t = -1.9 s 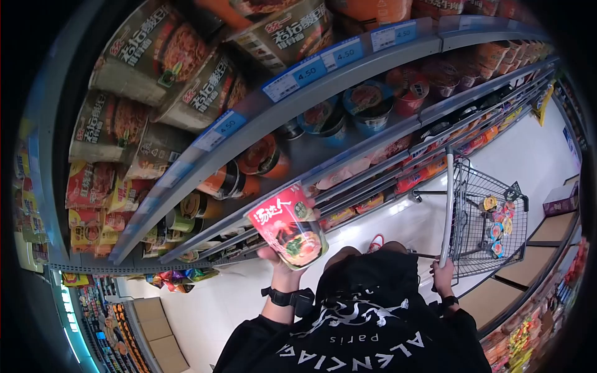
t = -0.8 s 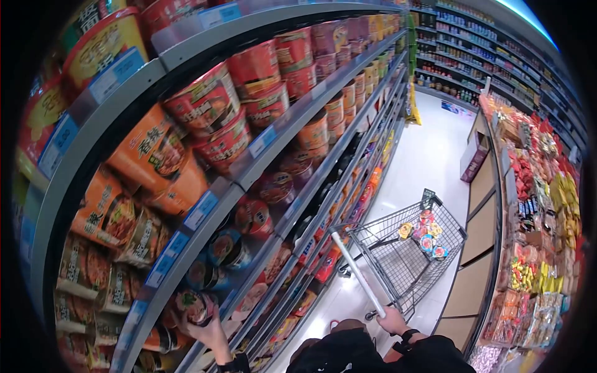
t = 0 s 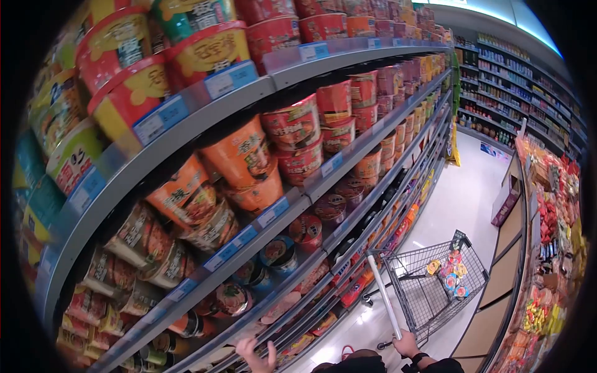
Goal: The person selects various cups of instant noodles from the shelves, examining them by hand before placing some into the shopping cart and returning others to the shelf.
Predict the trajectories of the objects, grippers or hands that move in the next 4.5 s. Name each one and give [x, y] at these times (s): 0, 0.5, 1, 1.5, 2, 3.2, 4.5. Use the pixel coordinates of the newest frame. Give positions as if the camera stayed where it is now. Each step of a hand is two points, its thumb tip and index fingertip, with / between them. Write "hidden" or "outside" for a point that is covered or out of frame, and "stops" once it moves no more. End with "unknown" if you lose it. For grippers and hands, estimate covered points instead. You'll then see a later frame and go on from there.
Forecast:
metal shopping cart: [430, 285] [425, 293] [419, 315] [411, 320] [416, 320] stops
blue and black noodle cup: [460, 291] [460, 291] [460, 291] [460, 291] [435, 333] [378, 367] outside
left hand: [268, 344]/[256, 339] outside outside outside/[361, 361] outside/[354, 367] outside outside
right hand: [394, 340]/[395, 336] [384, 346]/[392, 337] [371, 363]/[375, 355] [443, 337]/[444, 333] [437, 341]/[442, 333] outside outside

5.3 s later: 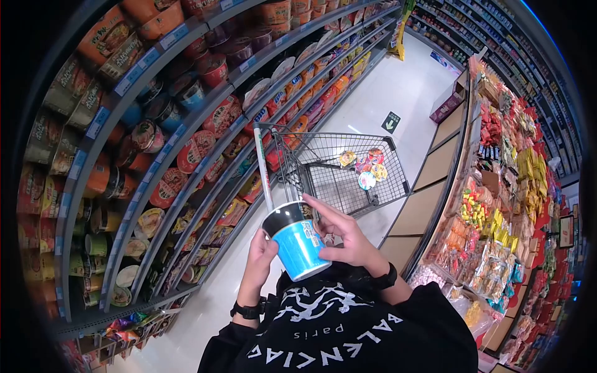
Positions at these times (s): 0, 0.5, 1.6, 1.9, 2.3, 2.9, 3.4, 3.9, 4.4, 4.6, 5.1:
metal shopping cart: [336, 173] [336, 173] [336, 173] [336, 173] [333, 164] [316, 170] [340, 149] [341, 148] [351, 152] [347, 149] [340, 149]
blue and black noodle cup: [297, 241] [306, 229] [296, 164] [277, 164] [251, 98] [182, 77] [178, 75] stops
left hand: [273, 239]/[277, 222] [271, 230]/[290, 251] [293, 190]/[258, 180] [264, 187]/[252, 182] [266, 169]/[242, 163] [275, 189]/[267, 183] [285, 172]/[278, 165] [288, 167]/[280, 162] [287, 153]/[279, 155] [286, 156]/[279, 158] [272, 165]/[265, 165]
right hand: [317, 251]/[310, 201] [333, 204]/[313, 220] [314, 172]/[298, 141] [294, 188]/[280, 138] [244, 126]/[248, 102] [177, 91]/[186, 62] [204, 91]/[209, 68] [370, 188]/[374, 184] [381, 186]/[382, 183] [375, 183]/[375, 182] [368, 179]/[377, 174]

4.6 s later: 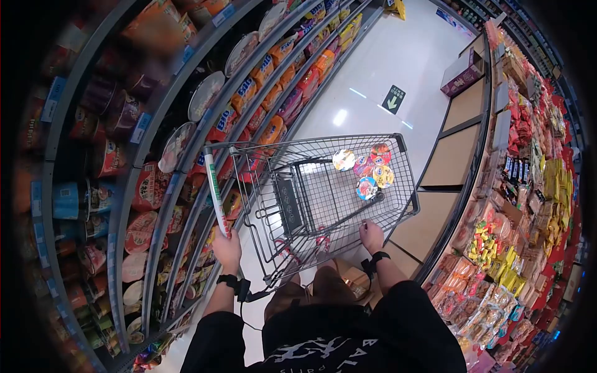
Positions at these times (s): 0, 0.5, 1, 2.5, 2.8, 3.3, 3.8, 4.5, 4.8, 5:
metal shopping cart: [317, 198] [307, 204] [287, 215] [300, 227] stops
blue and black noodle cup: [367, 188] [364, 206] [363, 223] [206, 344] [195, 348] [192, 345] [188, 334] [195, 339] [186, 334] [185, 338]
left hand: [232, 229]/[225, 230] [221, 237]/[214, 236] [213, 252]/[211, 256] outside/[184, 370] outside outside/[168, 370] outside outside stops
right hand: [362, 226]/[363, 222] [356, 210]/[370, 200] [339, 218]/[365, 219] outside outside outside outside outside outside outside

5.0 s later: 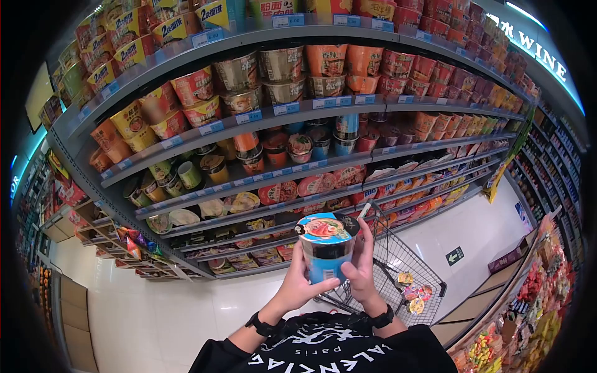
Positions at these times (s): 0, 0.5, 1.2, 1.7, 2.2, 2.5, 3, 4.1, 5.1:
blue and black noodle cup: [327, 247] [319, 259] [316, 255] [312, 259] [319, 263] [308, 263] [228, 249] [225, 205] [303, 151]
left hand: [338, 281]/[313, 235] [332, 279]/[316, 243] [301, 272]/[312, 253] [314, 276]/[300, 250] [298, 271]/[299, 260] [281, 269]/[284, 261] [240, 264]/[227, 238] [231, 236]/[217, 201] [302, 177]/[295, 140]
right hand: [338, 266]/[361, 219] [320, 289]/[347, 233] [332, 299]/[342, 224] [321, 291]/[325, 247] [331, 293]/[331, 246] [320, 267]/[316, 242] [242, 281]/[229, 238] [220, 215]/[245, 187] [299, 170]/[316, 147]

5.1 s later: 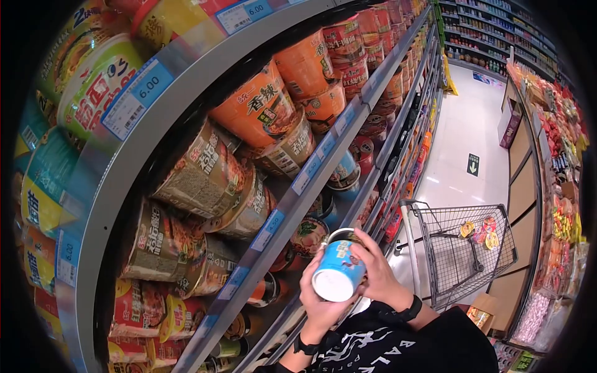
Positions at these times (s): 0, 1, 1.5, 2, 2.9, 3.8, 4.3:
blue and black noodle cup: [340, 266] [336, 214] [340, 205] [328, 206] [325, 208] [315, 196] [315, 196]
left hand: [362, 290]/[317, 260] [330, 258]/[312, 238] [330, 261]/[317, 240] [331, 260]/[316, 240] [333, 261]/[318, 241] [346, 339]/[345, 323] [345, 371]/[346, 350]
right hand: [348, 281]/[352, 247] [321, 238]/[332, 203] [322, 234]/[335, 202] [309, 220]/[331, 180] [312, 214]/[323, 181] [375, 298]/[381, 285] [387, 338]/[392, 323]

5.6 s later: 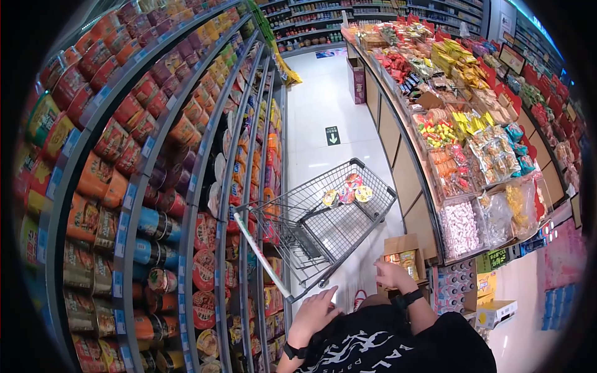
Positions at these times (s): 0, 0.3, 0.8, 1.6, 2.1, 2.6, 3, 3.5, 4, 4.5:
metal shopping cart: [317, 224] [317, 224] [314, 221] [305, 223] [301, 228] [297, 232] [317, 209] stops
yellow instant noodle cup: [363, 194] [363, 194] [363, 194] [363, 194] [346, 203] [323, 215] [297, 241] [294, 252] [293, 236] [294, 235]
left hand: [341, 310]/[336, 287] [325, 286]/[316, 265] [272, 260]/[254, 248] [267, 256]/[263, 264] unknown
right hand: [375, 278]/[376, 263] [368, 264]/[369, 250] [362, 241]/[364, 229] [353, 206]/[352, 195] unknown

